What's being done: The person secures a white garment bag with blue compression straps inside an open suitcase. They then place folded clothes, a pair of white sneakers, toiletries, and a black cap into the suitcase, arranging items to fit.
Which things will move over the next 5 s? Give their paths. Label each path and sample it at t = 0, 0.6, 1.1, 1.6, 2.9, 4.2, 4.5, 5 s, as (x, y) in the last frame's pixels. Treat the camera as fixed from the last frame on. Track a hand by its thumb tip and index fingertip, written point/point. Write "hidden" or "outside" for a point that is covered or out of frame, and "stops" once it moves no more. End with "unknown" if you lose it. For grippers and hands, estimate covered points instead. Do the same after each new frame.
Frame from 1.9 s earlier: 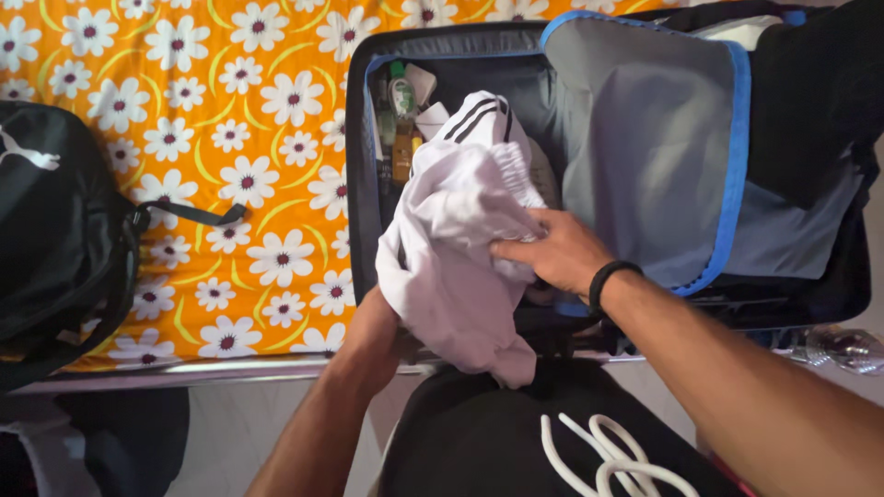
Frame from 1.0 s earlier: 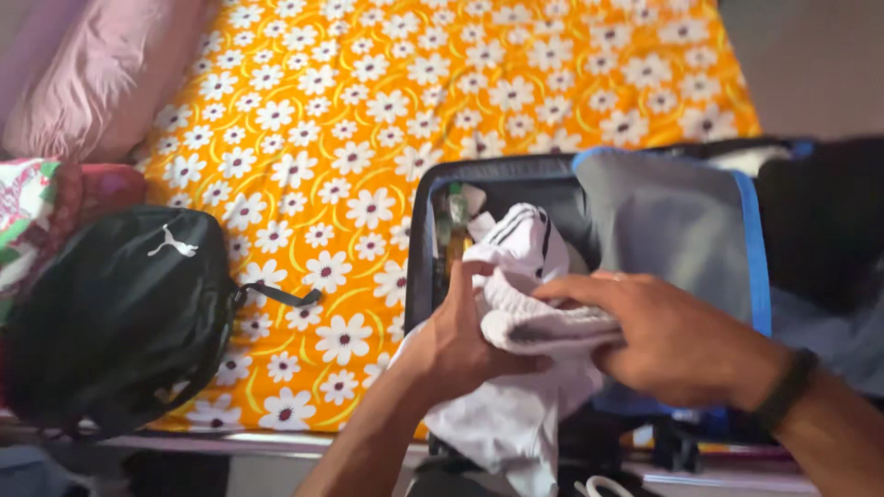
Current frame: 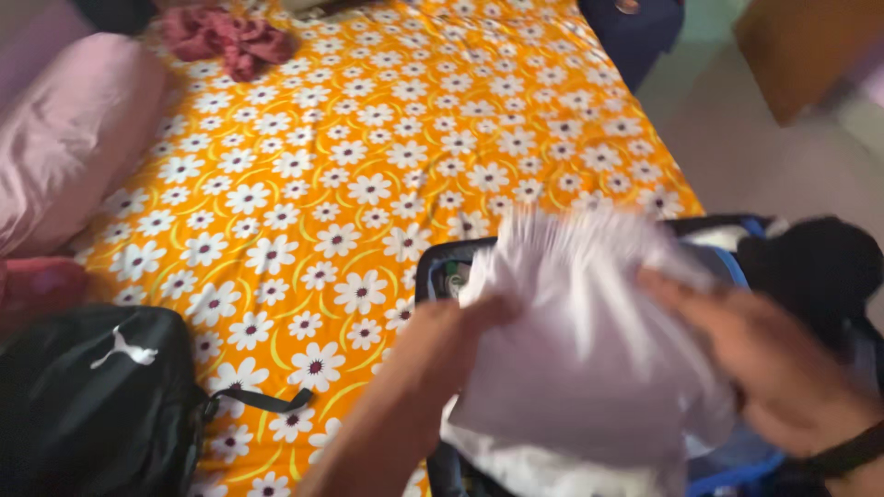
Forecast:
white garment: (580, 352) (606, 382) (582, 390) (579, 326) (578, 364) (594, 306) (567, 316) (538, 286)
left hand: (513, 298)/(521, 337) (467, 379)/(483, 357) (493, 428)/(485, 371) (486, 241)/(510, 262) (511, 298)/(504, 290) (514, 267)/(445, 270) (454, 256)/(504, 251) (462, 228)/(519, 213)
right hand: (655, 270)/(627, 277) (687, 352)/(643, 342) (652, 409)/(607, 343) (654, 209)/(614, 222) (634, 298)/(603, 286) (608, 253)/(577, 237) (588, 349)/(566, 323) (569, 328)/(557, 287)

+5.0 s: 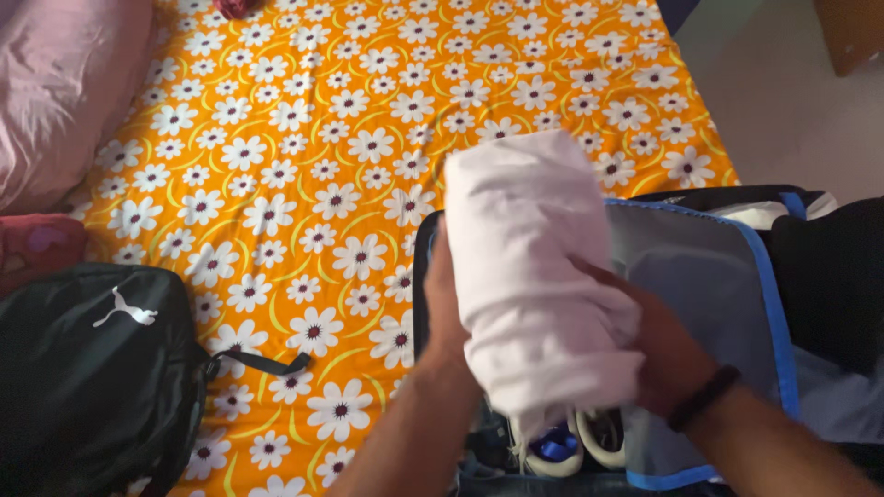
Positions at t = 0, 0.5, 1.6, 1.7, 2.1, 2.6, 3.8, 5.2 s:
white garment: (536, 276) (519, 266) (523, 323) (526, 348) (540, 344) (506, 320) (555, 264) (541, 248)
left hand: (451, 210)/(520, 192) (486, 192)/(497, 168) (461, 248)/(514, 247) (473, 257)/(507, 246) (506, 280)/(488, 259) (475, 274)/(481, 275) (471, 306)/(476, 337) (480, 341)/(474, 352)
right hand: (568, 322)/(559, 274) (532, 230)/(507, 224) (540, 284)/(526, 282) (523, 318)/(514, 297) (573, 318)/(546, 321) (576, 256)/(508, 283) (557, 271)/(556, 263) (538, 276)/(588, 232)

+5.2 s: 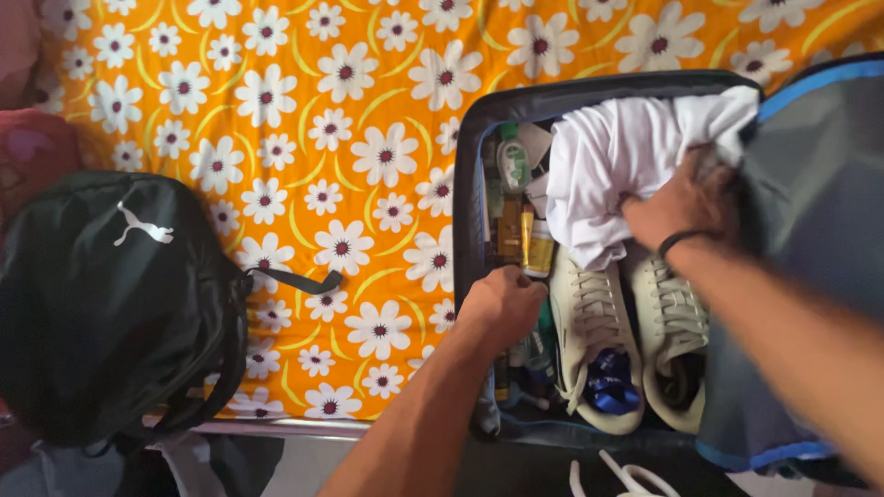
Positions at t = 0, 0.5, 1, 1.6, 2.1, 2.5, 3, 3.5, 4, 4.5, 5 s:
white sneaker with blue item inside: (594, 331) (594, 331) (594, 331) (594, 331) (594, 331) (578, 298) (572, 290) (577, 293) (586, 286) (588, 283) (584, 269)
white sneaker: (673, 331) (673, 331) (673, 331) (673, 331) (673, 331) (660, 295) (671, 285) (665, 280) (672, 281) (674, 279) (677, 268)
left hand: (535, 289)/(527, 296) (517, 304)/(508, 311) (510, 327)/(500, 331) (567, 303)/(549, 298) (556, 328)/(542, 324) (597, 361)/(552, 320) (580, 372)/(566, 344) (588, 364)/(574, 353) (587, 354)/(576, 344) (592, 363)/(577, 282) (554, 337)/(563, 316)
right hand: (623, 198)/(716, 132) (571, 241)/(574, 198) (611, 263)/(608, 233) (581, 270)/(591, 213) (602, 249)/(602, 210) (640, 324)/(712, 289) (654, 350)/(742, 325) (650, 322)/(726, 301) (652, 326)/(726, 303) (658, 339)/(718, 291) (633, 356)/(645, 306)

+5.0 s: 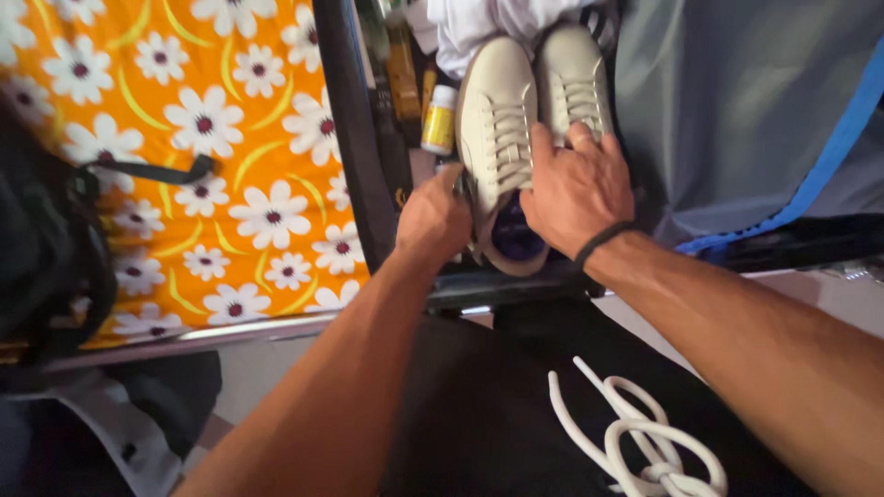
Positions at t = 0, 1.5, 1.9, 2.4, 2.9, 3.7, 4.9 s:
white sneaker with blue item inside: (500, 149) (512, 140) (515, 140) (513, 153) (503, 141) (507, 149) (521, 185)
white sneaker: (576, 108) (579, 127) stops
teal green bottle: hidden hidden hidden (450, 123) (455, 120) (446, 105) (456, 145)
left hand: (457, 191)/(466, 169) (444, 157)/(442, 171) (452, 172)/(443, 170) (437, 167)/(431, 173) (463, 142)/(430, 122) (452, 176)/(464, 141) (453, 186)/(426, 180)
right hand: (530, 186)/(538, 131) (554, 191)/(524, 123) (548, 190)/(525, 120) (550, 189)/(534, 115) (519, 181)/(514, 108) (501, 240)/(495, 133) (542, 303)/(521, 256)

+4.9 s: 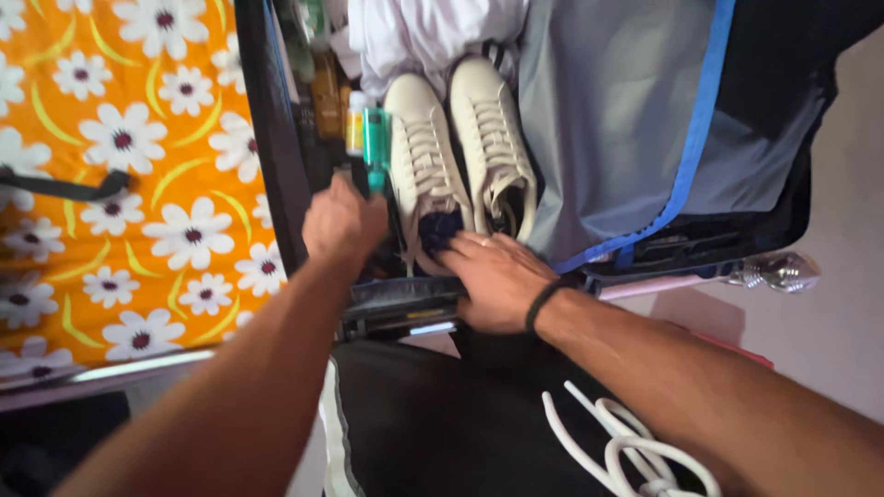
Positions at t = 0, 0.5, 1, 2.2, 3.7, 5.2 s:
grey divider flap with blue trim: (622, 117) (622, 117) (590, 75) (468, 144) (562, 137) (503, 68)
folded grey garment: (753, 173) (753, 173) (753, 173) (753, 173) (732, 202) (418, 150)
left hand: (379, 196)/(354, 193) (413, 247)/(399, 242) (404, 286)/(393, 270) (419, 168)/(413, 174) (550, 246)/(540, 202) (373, 168)/(362, 168)
right hand: (466, 301)/(444, 257) (640, 150)/(680, 119) (552, 193)/(577, 203) (421, 284)/(408, 242) (739, 238)/(754, 197) (467, 149)/(465, 130)

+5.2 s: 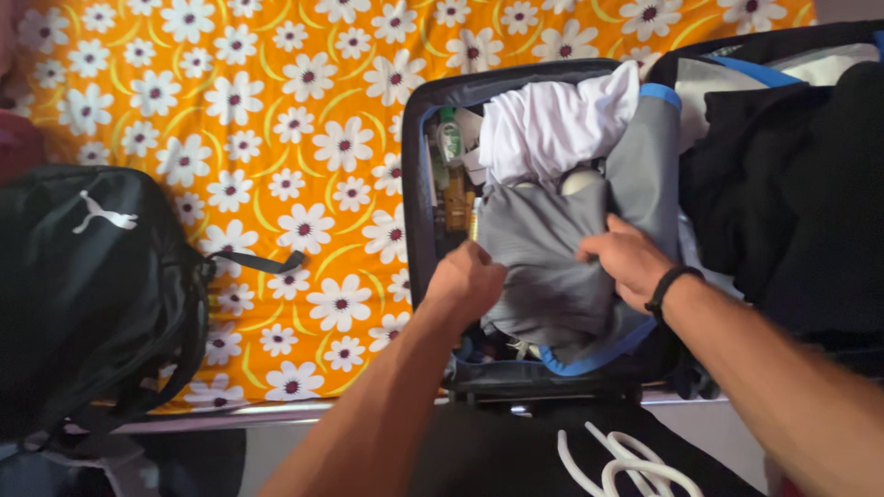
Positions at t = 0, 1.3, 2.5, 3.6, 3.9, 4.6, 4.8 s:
grey divider flap with blue trim: (642, 207) (642, 207) (642, 207) (665, 263) (684, 219) (661, 237) (674, 225)
folded grey garment: (546, 262) (559, 133) (548, 107) (560, 140) stops
black cap: (836, 173) (836, 173) (836, 173) (876, 119) (570, 175) (502, 223) (502, 232)
left hand: (497, 266)/(485, 263) (504, 174)/(480, 153) (530, 202)/(519, 147) (633, 319)/(593, 303) (630, 343)/(626, 313) (474, 297)/(471, 291) (474, 300)/(471, 289)
right hand: (579, 252)/(574, 232) (600, 173)/(623, 163) (579, 241)/(584, 178) (835, 215)/(810, 219) (647, 255)/(640, 269) (640, 293)/(708, 245) (695, 277)/(712, 286)

